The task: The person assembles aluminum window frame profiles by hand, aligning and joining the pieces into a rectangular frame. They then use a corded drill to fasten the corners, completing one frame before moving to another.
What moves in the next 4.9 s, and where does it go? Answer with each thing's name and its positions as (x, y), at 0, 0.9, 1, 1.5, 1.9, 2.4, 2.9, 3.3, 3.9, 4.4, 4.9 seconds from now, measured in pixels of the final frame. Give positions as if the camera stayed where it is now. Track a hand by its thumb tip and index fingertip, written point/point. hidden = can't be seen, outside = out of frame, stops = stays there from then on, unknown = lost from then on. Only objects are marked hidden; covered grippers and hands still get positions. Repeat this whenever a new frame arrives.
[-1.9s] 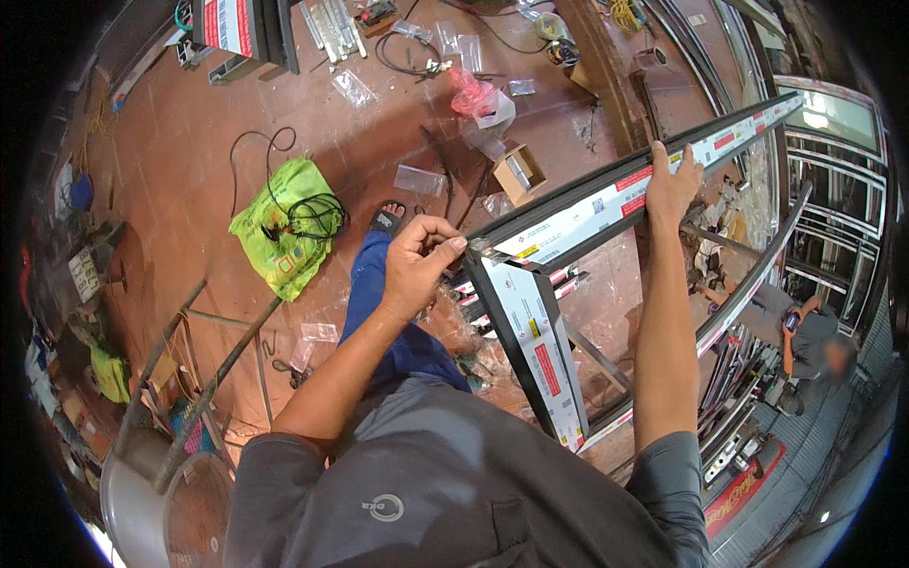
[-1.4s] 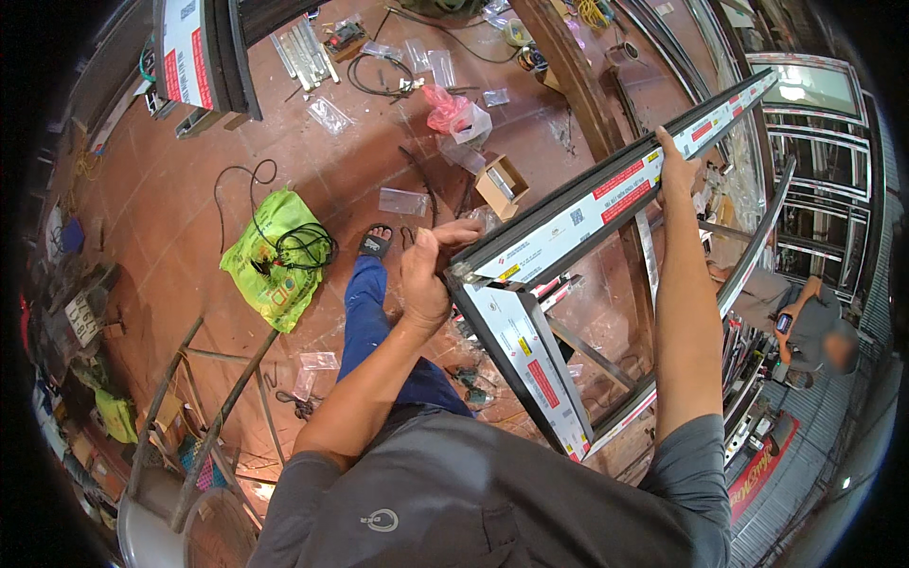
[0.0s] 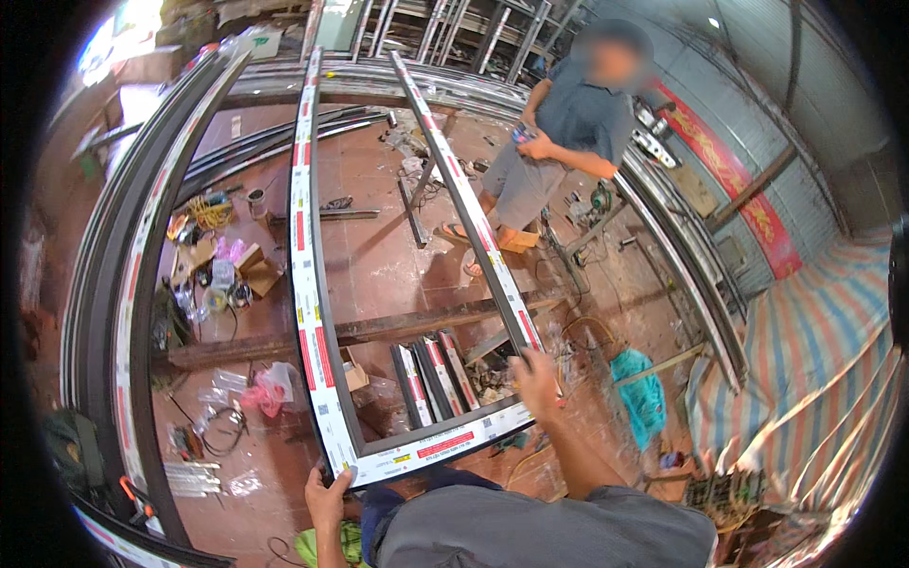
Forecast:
U-shaped aluminum window frame with white labeled film: (440, 444) (430, 447) (448, 438) (458, 436) (466, 432) (458, 434) (453, 438) (364, 473) (447, 446) (415, 452) (415, 441)
left hand: (347, 473)/(332, 462) (439, 279)/(417, 260) (476, 258)/(449, 241) (469, 206)/(454, 217) (462, 208)/(448, 217) (459, 204)/(447, 215) (466, 206)/(446, 212) (468, 205)/(451, 216) (445, 210)/(426, 209) (252, 438)/(239, 437) (282, 472)/(293, 448)
right hand: (513, 363)/(523, 352) (537, 421)/(526, 415) (536, 420)/(519, 412) (539, 409)/(525, 405) (538, 406)/(529, 403) (532, 409)/(525, 405) (537, 418)/(542, 418) (554, 453)/(525, 438) (549, 421)/(523, 405) (548, 398)/(529, 394) (545, 401)/(522, 392)

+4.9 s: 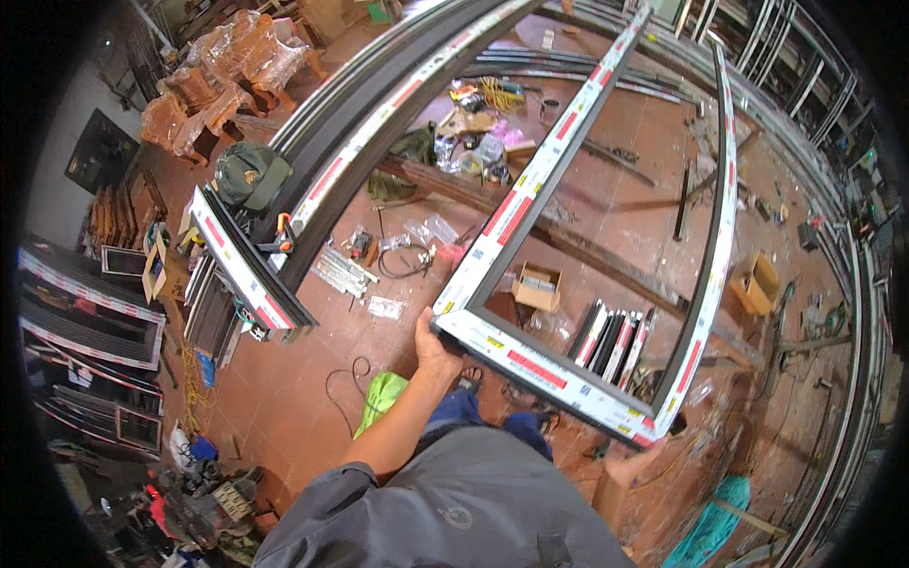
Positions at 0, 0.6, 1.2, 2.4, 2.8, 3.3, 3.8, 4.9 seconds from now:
U-shaped aluminum window frame with white labeled film: (547, 379) (531, 366) (521, 358) (535, 362) (536, 364) (552, 379) stops
left hand: (425, 306)/(451, 299) (420, 302)/(438, 298) (398, 389)/(434, 386) (445, 321)/(444, 314) (447, 324)/(443, 310) (422, 321)/(419, 323) (400, 296)/(401, 299) (639, 457)/(631, 460)
right hand: (665, 443)/(657, 419) (611, 447)/(588, 453) (447, 232)/(469, 228) (439, 310)/(446, 293) (442, 313)/(451, 300) (459, 389)/(466, 386) (529, 526)/(524, 531) (624, 505)/(614, 507)

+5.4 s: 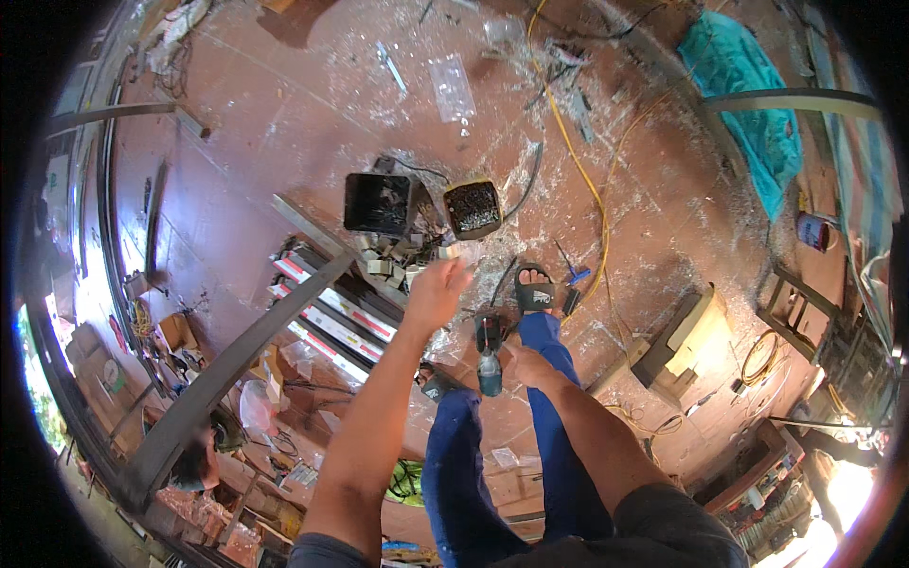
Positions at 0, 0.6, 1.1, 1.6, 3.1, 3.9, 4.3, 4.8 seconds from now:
teal power drill: (490, 362) (487, 371) (489, 372) (488, 398) outside outside outside outside
small bunch of screws: hidden hidden (478, 213) hidden outside hidden hidden hidden
left hand: (466, 275)/(458, 267) (470, 224)/(468, 225) (471, 206)/(473, 214) (358, 458)/(372, 455) outside outside stops
right hand: (511, 364)/(504, 345) (497, 378)/(484, 359) (498, 370)/(487, 360) (487, 420)/(477, 398) outside outside outside outside

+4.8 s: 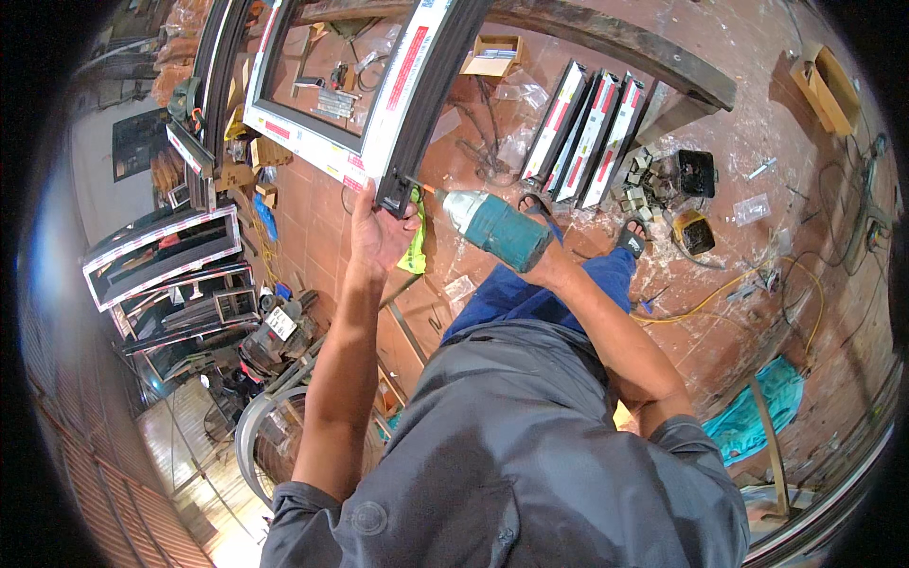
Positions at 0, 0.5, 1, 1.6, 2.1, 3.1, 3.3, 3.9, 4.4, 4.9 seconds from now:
U-shaped aluminum window frame with white labeled film: (303, 139) (303, 143) (305, 147) (301, 142) (307, 146) (321, 135) (323, 137) (315, 123) (345, 131) (347, 129)
teal power drill: (500, 230) (509, 219) (509, 216) (507, 208) (624, 211) (573, 341) (557, 321) (418, 283) (383, 233) (378, 231)
left hand: (361, 181)/(395, 179) (369, 179)/(393, 177) (367, 176)/(395, 176) (367, 175)/(395, 175) (403, 198)/(404, 212) (408, 186)/(422, 157) (400, 182)/(411, 160) (401, 166)/(414, 137) (404, 149)/(413, 121) (405, 145)/(411, 115)
right hand: (490, 247)/(491, 237) (501, 239)/(495, 218) (500, 222)/(487, 198) (499, 205)/(487, 190) (611, 217)/(602, 204) (547, 330)/(563, 328) (532, 318)/(543, 313) (398, 269)/(409, 267) (366, 225)/(388, 225) (362, 225)/(386, 219)

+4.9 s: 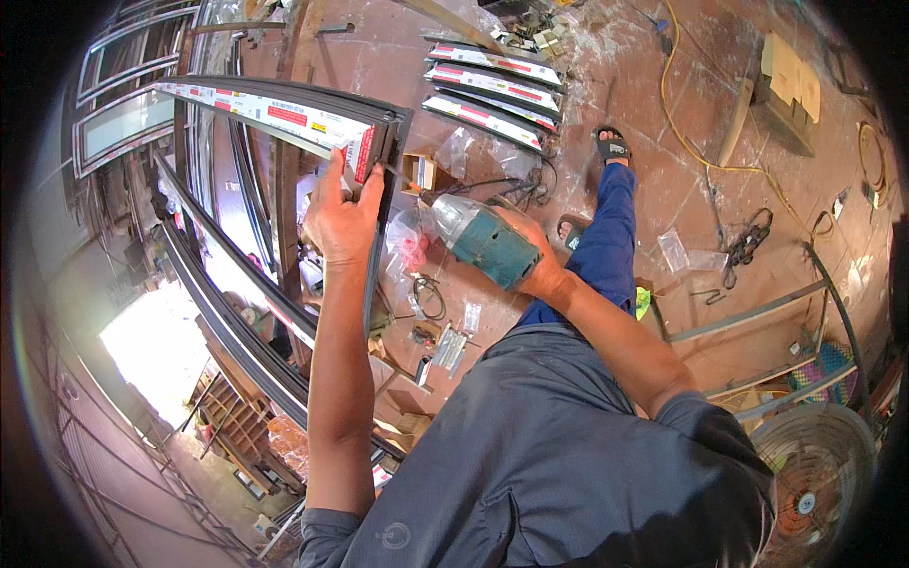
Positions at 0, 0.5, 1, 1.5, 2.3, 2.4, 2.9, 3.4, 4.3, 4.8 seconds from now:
U-shaped aluminum window frame with white labeled film: (372, 256) (370, 250) (366, 250) (365, 247) (349, 265) (349, 265) (349, 265) (349, 265) (358, 270) (342, 230)
teal power drill: (486, 241) (495, 214) (486, 224) (482, 227) (523, 252) (495, 287) (509, 262) (440, 303) (482, 401) (446, 361)
left hand: (373, 171)/(335, 151) (369, 169)/(331, 149) (369, 176)/(330, 154) (364, 175)/(328, 154) (373, 214)/(362, 207) (430, 275)/(436, 256) (432, 262)/(391, 238) (474, 325)/(404, 332) (480, 394)/(477, 395) (450, 364)/(438, 358)
right hand: (473, 261)/(470, 223) (507, 198)/(483, 168) (473, 257)/(469, 208) (471, 251)/(464, 204) (519, 283)/(503, 229) (531, 341)/(496, 249) (477, 234)/(469, 257) (401, 294)/(410, 314) (361, 342)/(343, 335) (353, 290)/(336, 291)

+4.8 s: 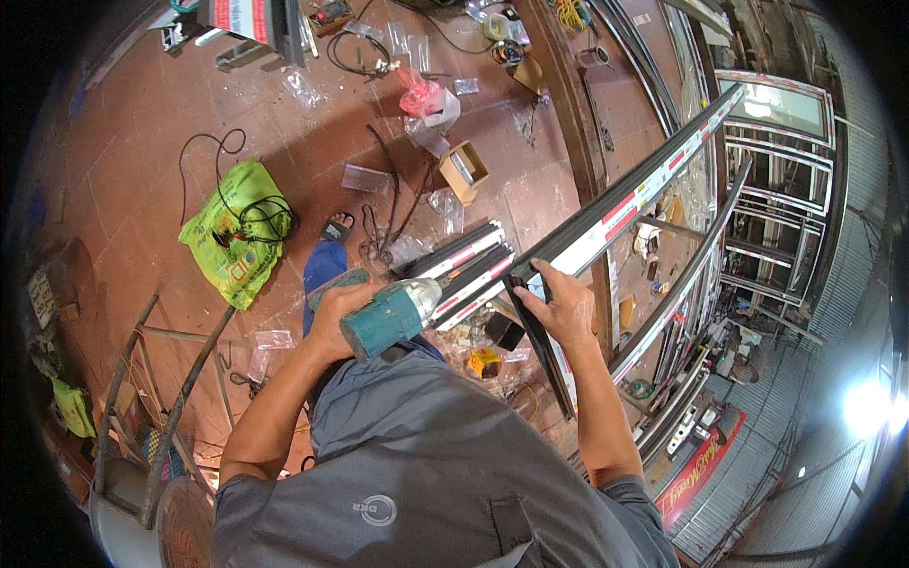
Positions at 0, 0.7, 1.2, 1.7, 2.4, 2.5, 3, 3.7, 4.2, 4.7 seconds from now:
U-shaped aluminum window frame with white labeled film: (551, 355) (535, 330) (523, 292) (529, 286) (526, 274) (525, 273) (536, 289) (536, 289) (536, 289) (529, 287)
teal power drill: (389, 317) (401, 295) (427, 224) (468, 187) (472, 178) (469, 185) (471, 112) (413, 267) (416, 268) (424, 207)
left hand: (388, 326)/(390, 293) (401, 307)/(403, 283) (429, 258)/(430, 230) (462, 215)/(464, 201) (467, 212)/(479, 191) (465, 218)/(472, 198) (463, 147)/(451, 147) (436, 296)/(456, 264) (422, 289)/(438, 258) (422, 237)/(430, 207)
right hand: (522, 287)/(539, 267) (524, 295)/(565, 250) (526, 277)/(560, 247) (525, 281)/(562, 254) (516, 286)/(555, 255) (517, 282)/(556, 253) (553, 282)/(562, 270) (565, 252)/(556, 253) (554, 256)/(545, 259) (522, 288)/(572, 241)

